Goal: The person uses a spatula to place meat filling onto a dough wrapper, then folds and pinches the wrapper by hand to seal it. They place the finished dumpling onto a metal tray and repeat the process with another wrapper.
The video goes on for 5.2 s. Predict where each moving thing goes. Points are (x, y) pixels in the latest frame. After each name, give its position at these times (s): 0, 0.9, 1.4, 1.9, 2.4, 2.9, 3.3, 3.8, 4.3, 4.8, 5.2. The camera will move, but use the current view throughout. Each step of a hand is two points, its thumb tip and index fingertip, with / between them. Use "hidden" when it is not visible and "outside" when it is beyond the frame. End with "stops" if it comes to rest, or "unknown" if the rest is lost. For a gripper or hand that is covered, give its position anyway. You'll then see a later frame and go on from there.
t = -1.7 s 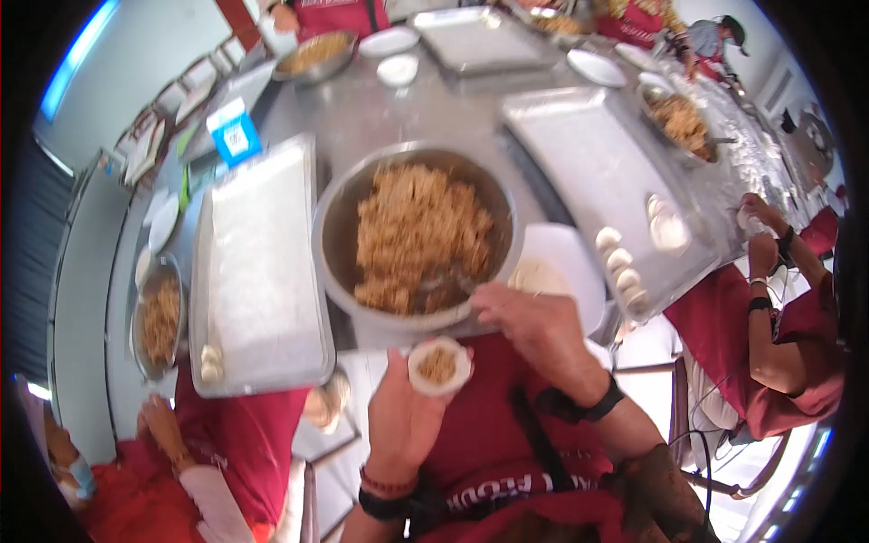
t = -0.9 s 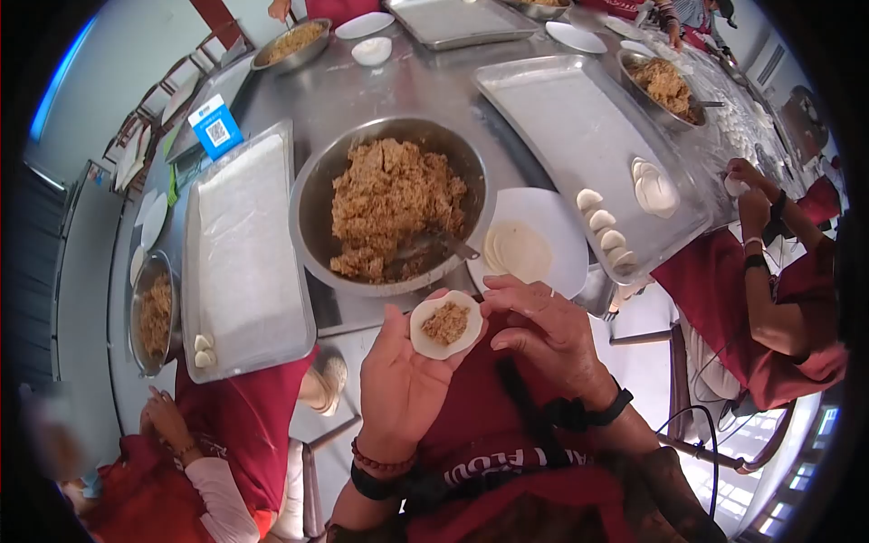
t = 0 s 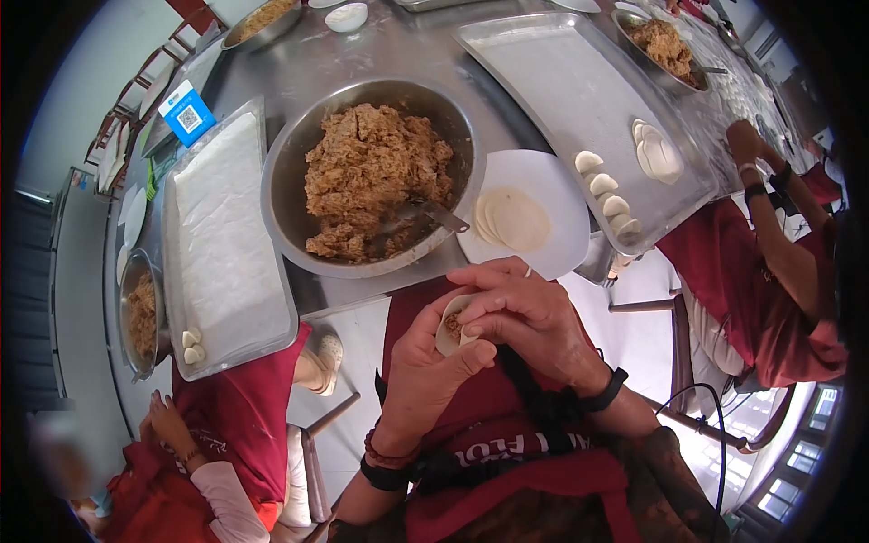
dumpling wrapper with filling: (456, 324) (449, 322) (454, 325) (456, 334) (462, 333) (470, 346) (457, 347) (452, 359) (452, 345) (450, 345) (462, 344)
left hand: (490, 342)/(474, 292) (455, 338)/(439, 287) (464, 338)/(449, 290) (475, 339)/(445, 283) (462, 342)/(451, 290) (462, 346)/(465, 296) (408, 323)/(473, 310) (408, 321)/(476, 325) (396, 314)/(475, 312) (422, 316)/(468, 307) (440, 324)/(477, 319)
right hand: (474, 332)/(467, 316) (475, 314)/(452, 294) (479, 309)/(470, 290) (474, 320)/(462, 314) (476, 331)/(465, 320) (477, 347)/(466, 340) (474, 343)/(469, 332) (462, 359)/(456, 346) (462, 341)/(459, 333) (462, 349)/(460, 336) (457, 351)/(451, 313)

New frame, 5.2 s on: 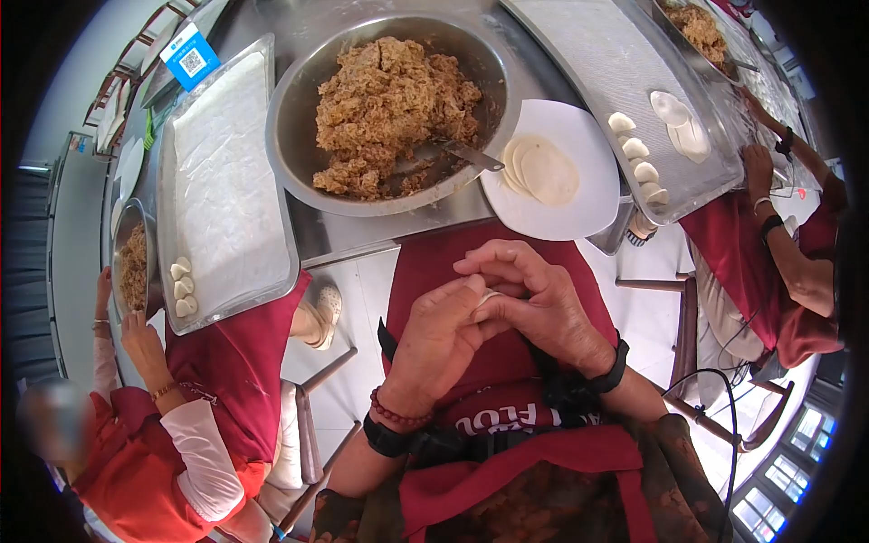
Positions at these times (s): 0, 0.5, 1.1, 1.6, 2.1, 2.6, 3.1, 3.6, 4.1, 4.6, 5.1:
dumpling wrapper with filling: (485, 297) (473, 284) (480, 290) (483, 296) (493, 298) (497, 304) (506, 304) (497, 291) (494, 290) (502, 287) (508, 286)
left hand: (463, 273)/(503, 271) (437, 265)/(487, 259) (443, 265)/(493, 260) (452, 272)/(493, 263) (445, 267)/(497, 266) (427, 260)/(501, 257) (430, 253)/(506, 249) (428, 253)/(501, 247) (471, 265)/(500, 241) (479, 273)/(510, 255) (470, 271)/(509, 252)
right hand: (478, 305)/(475, 261) (485, 293)/(484, 283) (483, 298)/(477, 275) (487, 294)/(483, 280) (487, 297)/(480, 279) (486, 304)/(473, 284) (488, 304)/(482, 285) (498, 296)/(488, 277) (499, 292)/(491, 270) (511, 290)/(499, 272) (512, 300)/(503, 251)

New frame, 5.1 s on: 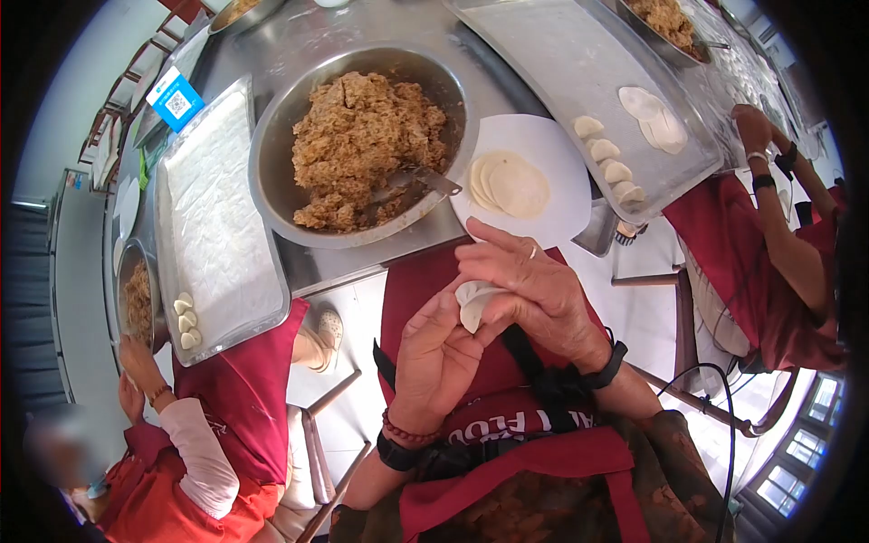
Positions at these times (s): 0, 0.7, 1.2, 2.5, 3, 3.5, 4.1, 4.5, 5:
dumpling wrapper with filling: (475, 303) (476, 317) hidden hidden (496, 327) (502, 311) (501, 314) (505, 310) (503, 316)
left hand: (439, 292)/(477, 270) (452, 303)/(474, 280) (443, 289)/(489, 289) (430, 327)/(500, 326) (433, 291)/(489, 291) (448, 277)/(500, 274) (456, 281)/(503, 271) (456, 279)/(503, 272) (458, 281)/(506, 280)
right hand: (479, 316)/(466, 271) (482, 310)/(470, 291) (490, 330)/(477, 331) (491, 359)/(479, 361) (511, 327)/(505, 313) (515, 306)/(501, 291) (518, 302)/(498, 288) (525, 292)/(509, 281) (515, 301)/(507, 291)

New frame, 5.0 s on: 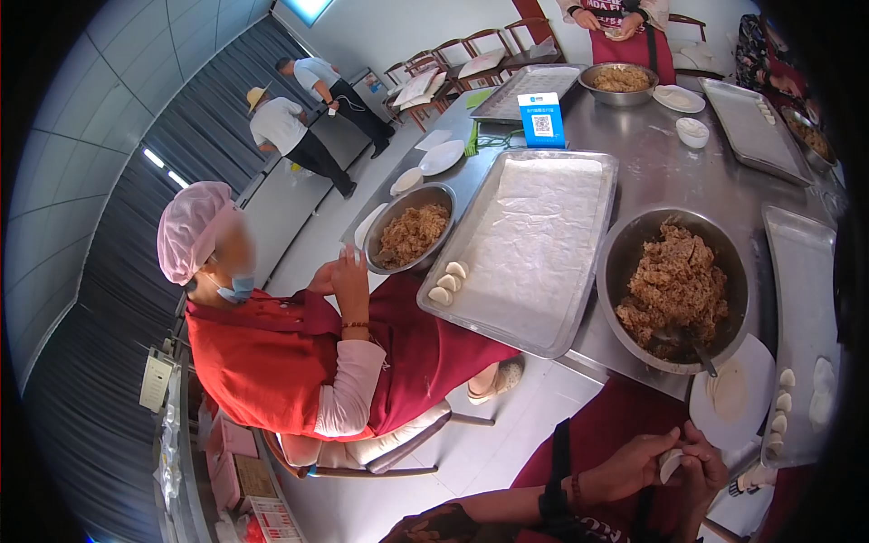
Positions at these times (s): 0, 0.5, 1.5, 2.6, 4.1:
dumpling wrapper with filling: (671, 464) (670, 467) (656, 475) (677, 464) (784, 356)
right hand: (683, 460)/(682, 452) (686, 458)/(682, 453) (660, 481)/(660, 472) (686, 469)/(685, 461) (787, 349)/(784, 346)

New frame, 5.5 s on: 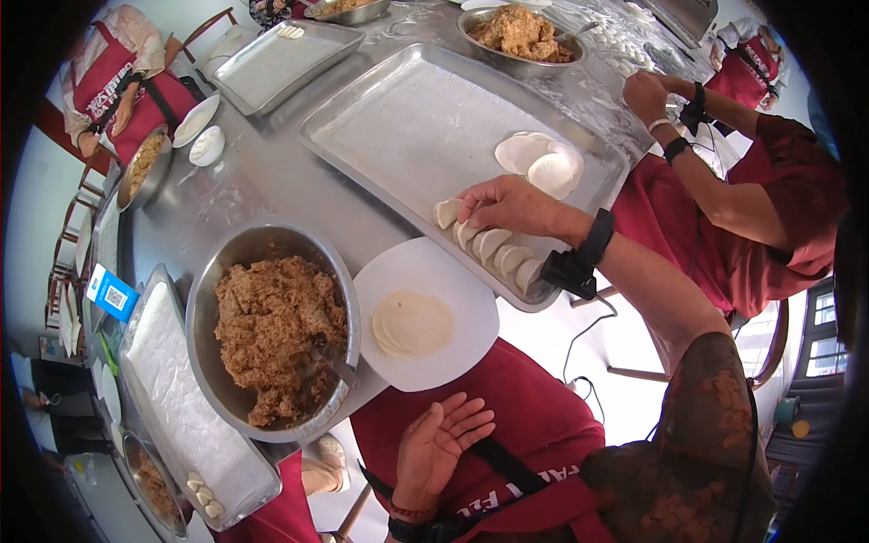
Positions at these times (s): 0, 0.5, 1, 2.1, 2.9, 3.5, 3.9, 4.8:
metal spatula: (338, 367) (338, 367) (338, 367) (338, 367) (338, 367) (338, 365) (327, 360) (317, 367)
round dough wrapper: (415, 323) (415, 323) (415, 323) (405, 328) (391, 426) (359, 466) (341, 470) (342, 460)
left hand: (431, 406)/(465, 397) (428, 407)/(459, 399) (415, 409)/(448, 398) (396, 408)/(428, 391) (392, 440)/(392, 409) (348, 472)/(351, 439) (328, 472)/(334, 446) (329, 462)/(335, 436)
right hand: (473, 222)/(465, 221) (446, 215)/(433, 215) (434, 254)/(420, 237) (430, 338)/(425, 333) (414, 427)/(399, 395) (362, 402)/(347, 376) (344, 396)/(328, 374) (315, 388)/(306, 375)

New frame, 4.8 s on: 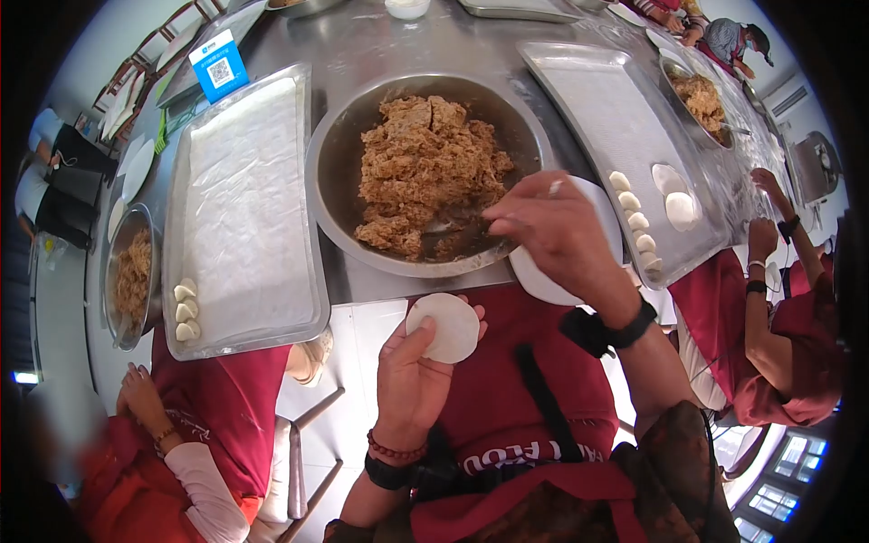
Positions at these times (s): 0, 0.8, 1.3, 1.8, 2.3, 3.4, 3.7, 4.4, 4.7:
metal spatula: (482, 220) (483, 217) (477, 232) (492, 234) (489, 237) (488, 235) (497, 241) (477, 306) (458, 329)
round dough wrapper: (443, 327) (437, 318) (430, 317) (433, 306) (423, 302) (432, 306) (435, 302) (423, 306) (423, 308)
left hand: (431, 322)/(447, 299) (425, 314)/(442, 294) (417, 312)/(433, 292) (390, 292)/(427, 270) (369, 281)/(412, 253) (378, 286)/(418, 258) (379, 281)/(421, 251) (363, 284)/(415, 256) (367, 286)/(419, 264)
right hand: (500, 228)/(496, 212) (501, 226)/(495, 214) (497, 240)/(489, 227) (510, 231)/(502, 225) (518, 223)/(502, 227) (513, 231)/(506, 223) (529, 232)/(515, 227) (524, 363)/(522, 343) (503, 376)/(493, 362)

